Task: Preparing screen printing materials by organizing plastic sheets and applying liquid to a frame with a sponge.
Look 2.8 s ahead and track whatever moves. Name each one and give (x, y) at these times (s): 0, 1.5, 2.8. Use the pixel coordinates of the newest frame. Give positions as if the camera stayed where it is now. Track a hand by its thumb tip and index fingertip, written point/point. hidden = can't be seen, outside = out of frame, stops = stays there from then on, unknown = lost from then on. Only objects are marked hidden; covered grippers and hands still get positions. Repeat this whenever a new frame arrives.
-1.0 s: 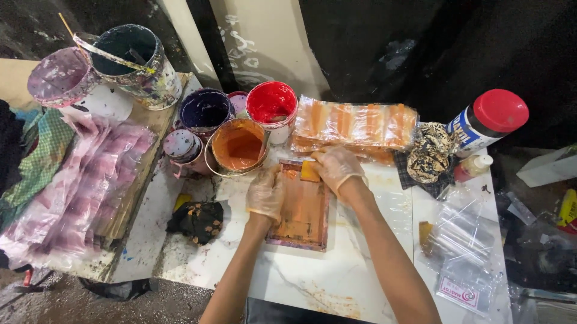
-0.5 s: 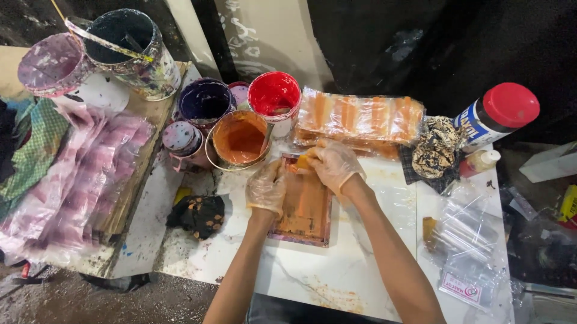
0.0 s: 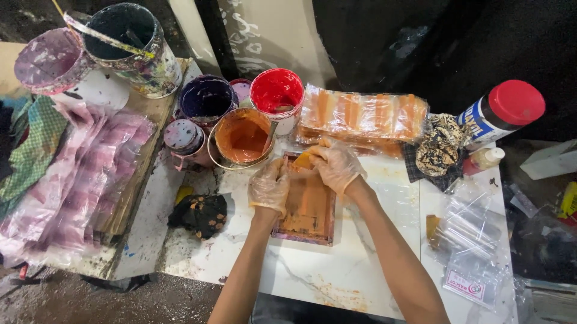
small orange-yellow sponge: (305, 160) (305, 168) (310, 213)
right hand: (309, 160)/(311, 159) (314, 171)/(314, 175) (328, 222)/(308, 212)

